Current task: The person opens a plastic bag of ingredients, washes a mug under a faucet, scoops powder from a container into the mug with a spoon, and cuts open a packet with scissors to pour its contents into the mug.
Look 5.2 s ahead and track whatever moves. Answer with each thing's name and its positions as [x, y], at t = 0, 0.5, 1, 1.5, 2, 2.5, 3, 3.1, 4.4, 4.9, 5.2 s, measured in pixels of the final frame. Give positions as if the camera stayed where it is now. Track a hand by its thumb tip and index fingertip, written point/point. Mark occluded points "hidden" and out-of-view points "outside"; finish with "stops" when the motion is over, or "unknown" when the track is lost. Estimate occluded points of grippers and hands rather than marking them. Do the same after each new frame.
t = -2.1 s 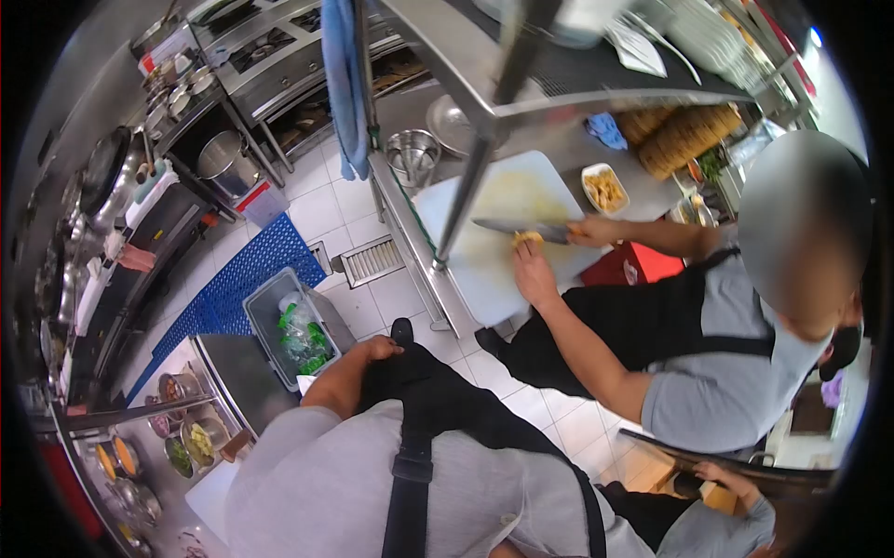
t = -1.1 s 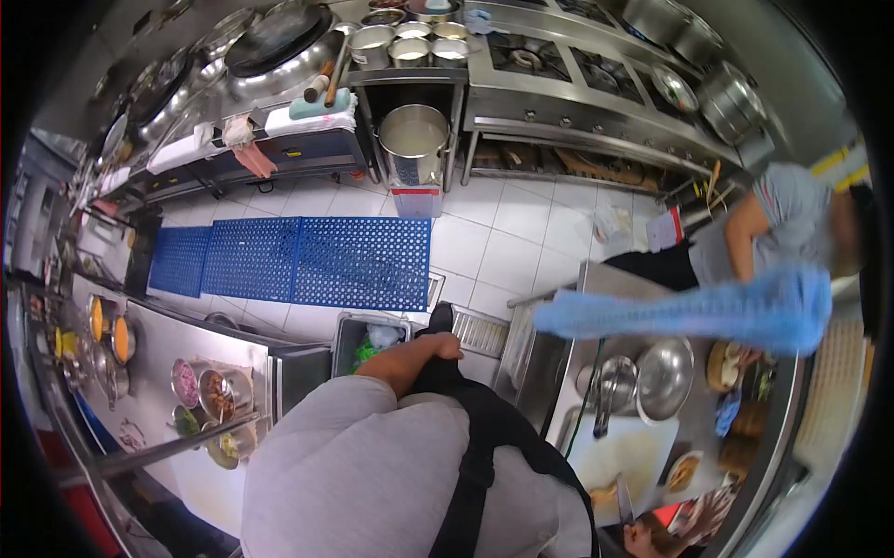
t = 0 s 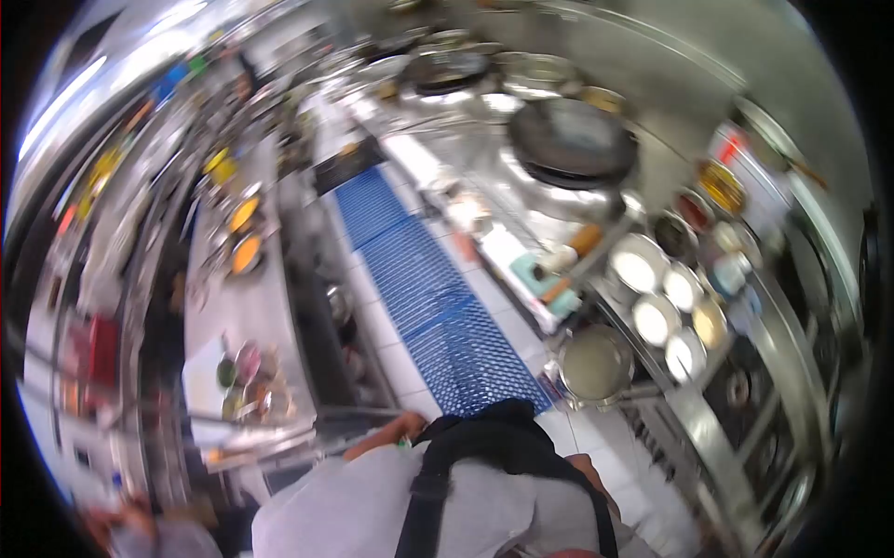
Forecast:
thin translucent plastic bag: hidden [104, 294] [104, 294] [104, 294] [104, 294] [104, 294] [107, 297] [106, 295] [248, 302] [246, 306] [244, 308]
left hand: [427, 429]/[427, 424] [429, 399]/[429, 409] [395, 368]/[404, 381] [219, 235]/[240, 204] [224, 139]/[227, 105] [220, 178]/[208, 139] [203, 331]/[186, 277] [189, 307]/[188, 276] [247, 297]/[229, 308] [243, 310]/[233, 314] [236, 309]/[234, 313]
right hand: [561, 454]/[559, 456] [551, 370]/[550, 372] [485, 314]/[487, 316] [406, 283]/[411, 286] [351, 294]/[356, 298] [137, 274]/[117, 263] [94, 307]/[87, 296] [95, 300]/[84, 290] [235, 299]/[238, 304] [233, 292]/[227, 296] [238, 298]/[230, 304]

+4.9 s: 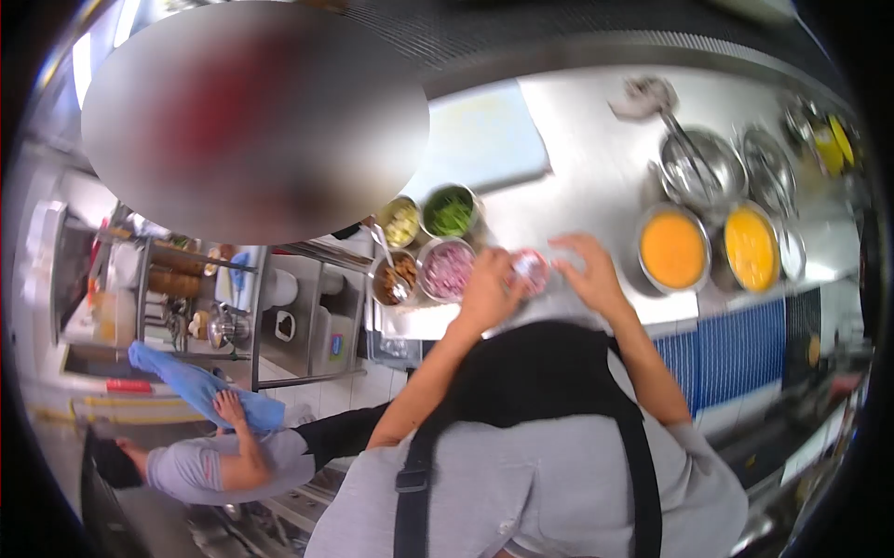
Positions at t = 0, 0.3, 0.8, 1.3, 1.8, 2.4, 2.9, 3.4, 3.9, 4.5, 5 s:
thin translucent plastic bag: [538, 279] [528, 281] [524, 280] [527, 286] [524, 289] [527, 292] [534, 286] [534, 296] stops
left hand: [522, 282]/[519, 257] [518, 274]/[513, 268] [517, 279]/[507, 276] [517, 282]/[510, 279] [514, 282]/[508, 275] [511, 287]/[503, 280] [512, 290]/[505, 280] [506, 295]/[501, 289] [510, 298]/[507, 291] stops
right hand: [560, 263]/[556, 246] [533, 285]/[523, 266] [518, 283]/[518, 270] [521, 286]/[516, 271] [516, 282]/[522, 273] [523, 296]/[522, 287] [545, 372]/[544, 375] [583, 334]/[579, 326] [524, 291]/[516, 284] [524, 291]/[525, 284] [520, 294]/[521, 290]

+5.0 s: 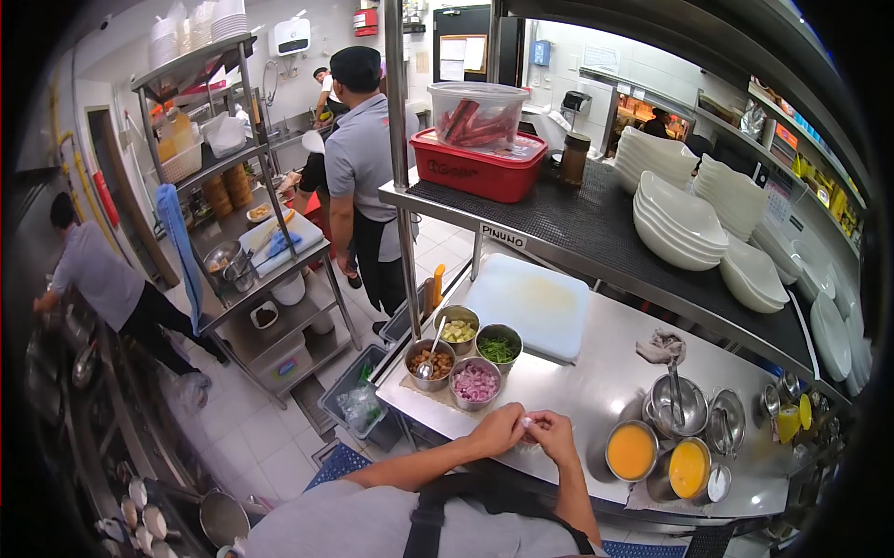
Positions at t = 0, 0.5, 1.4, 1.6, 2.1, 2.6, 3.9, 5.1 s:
thin translucent plastic bag: [527, 435] [523, 434] [524, 427] [525, 424] [523, 424] [528, 421] [541, 407] [539, 408]
left hand: [524, 422]/[519, 419] [520, 418]/[517, 417] [525, 408]/[520, 415] [521, 405]/[517, 414] [518, 411]/[516, 410] [524, 406]/[525, 402] [521, 402]/[516, 402] [523, 389]/[520, 388]
right hand: [527, 422]/[528, 421] [527, 418]/[530, 417] [526, 422]/[531, 407] [526, 420]/[531, 407] [528, 416]/[525, 412] [527, 416]/[528, 413] [558, 408]/[559, 405] [566, 407]/[566, 405]

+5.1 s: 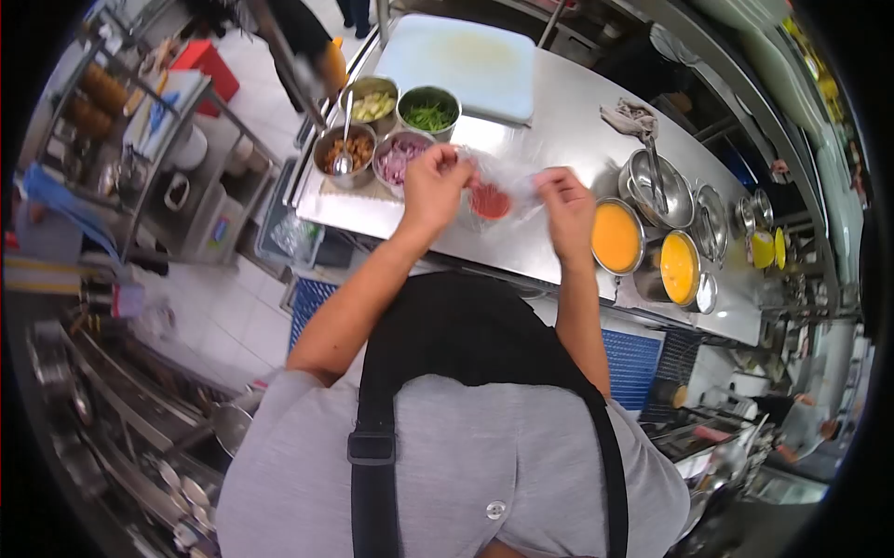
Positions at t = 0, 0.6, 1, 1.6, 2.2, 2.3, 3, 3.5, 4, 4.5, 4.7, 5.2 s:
thin translucent plastic bag: [500, 186] [501, 178] [502, 174] [492, 210] [495, 216] [501, 214] [468, 228] [463, 223] [456, 225] [412, 187] [439, 200] [411, 186]
white mug with orange interior: [490, 202] [490, 202] [490, 202] [493, 201] [496, 201] [496, 195] [597, 183] [557, 172] [513, 161] [532, 173] stops
left hand: [472, 160]/[469, 159] [463, 138]/[463, 152] [463, 124]/[468, 133] [476, 143]/[474, 144] [448, 226]/[447, 196] [451, 236]/[445, 198] [416, 272]/[420, 269] [380, 265]/[397, 247] [379, 247]/[381, 217] [342, 226]/[341, 207] [387, 216]/[384, 196] [443, 206]/[437, 176]
right hand: [539, 181]/[537, 179] [573, 154]/[572, 149] [581, 155]/[589, 141] [503, 178]/[496, 190] [457, 226]/[465, 203] [455, 225]/[469, 203] [554, 195]/[578, 169] [518, 173]/[542, 157] [479, 186]/[468, 167] [486, 189]/[467, 117] [466, 248]/[461, 125] [435, 229]/[459, 137]

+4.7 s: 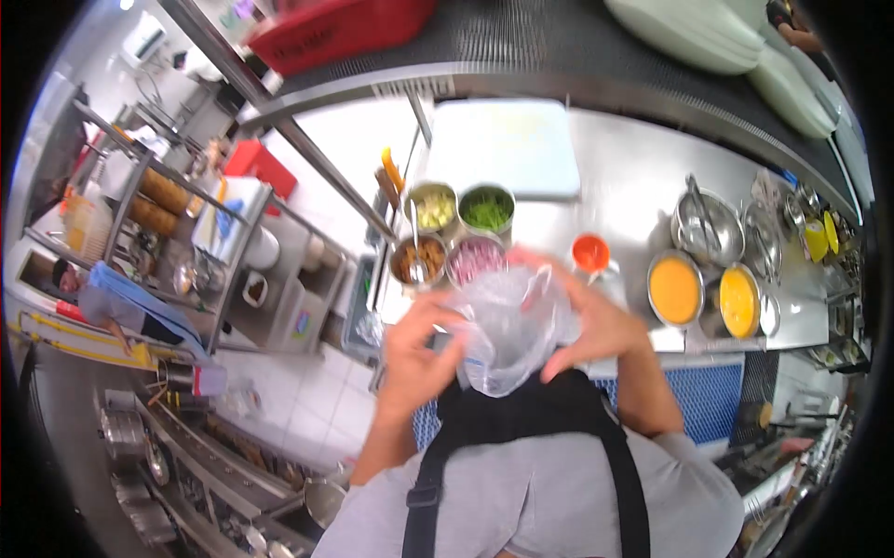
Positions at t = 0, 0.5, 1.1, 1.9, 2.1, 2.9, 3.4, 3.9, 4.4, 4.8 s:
thin translucent plastic bag: [510, 325] [531, 369] [560, 372] [568, 432] [563, 401] [495, 397] [493, 388] [494, 365] [477, 397] [567, 383]
left hand: [469, 341]/[464, 326] [514, 322]/[505, 293] [520, 333]/[527, 313] [525, 328]/[518, 289] [511, 342]/[511, 335] [472, 328]/[469, 329] [440, 348]/[439, 339] [453, 359]/[464, 346] [433, 360]/[422, 314] [477, 366]/[479, 324]
right hand: [536, 364]/[518, 257] [509, 348]/[518, 268] [511, 327]/[496, 308] [536, 323]/[527, 309] [534, 323]/[523, 300] [507, 348]/[505, 339] [540, 325]/[521, 326] [541, 329]/[509, 315] [504, 286]/[468, 251] outside

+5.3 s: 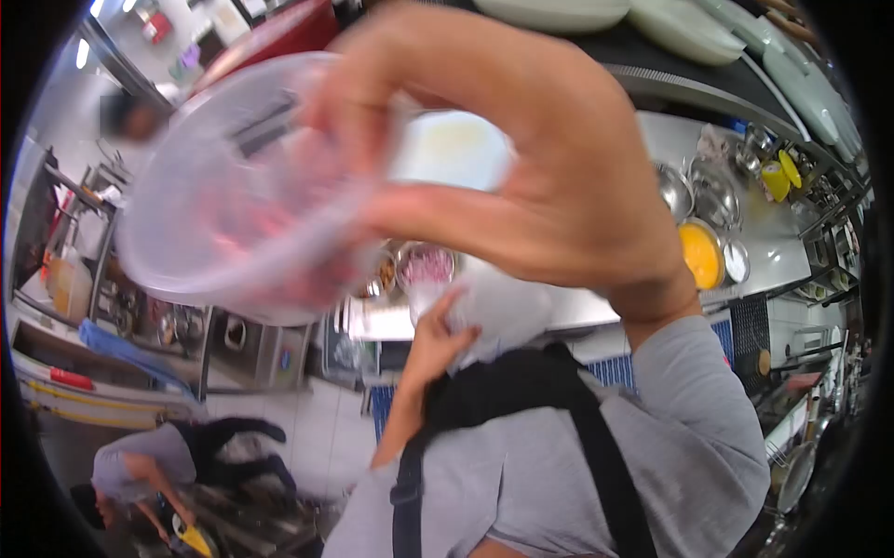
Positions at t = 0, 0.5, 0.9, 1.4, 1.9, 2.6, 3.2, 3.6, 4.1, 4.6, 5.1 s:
thin translucent plastic bag: [492, 307] [454, 310] [453, 317] [445, 315] stops
clear plastic tub of red sachets: [251, 188] [520, 295] [523, 296] [528, 298] [530, 297] [525, 304] [507, 315] [501, 327] [498, 329] [498, 327] [491, 326]
red stick sachet: hidden hidden hidden hidden [553, 259] [527, 241] stops
left hand: [477, 331]/[464, 290] [491, 320]/[484, 293] [498, 305]/[482, 296] [521, 318]/[503, 301] [514, 295]/[491, 293] [507, 296]/[496, 285] [475, 291]/[485, 287] [470, 299]/[475, 295] [469, 304]/[468, 298] [469, 301]/[468, 302] [462, 297]/[458, 298]
right hand: [366, 208]/[378, 136] [546, 321]/[557, 311] [541, 307]/[541, 297] [541, 297]/[546, 291] [554, 259]/[554, 257] [553, 297]/[554, 288] [546, 308]/[531, 300] [533, 289]/[529, 292] [532, 291]/[531, 291] [529, 288]/[526, 294] [520, 294]/[520, 294]

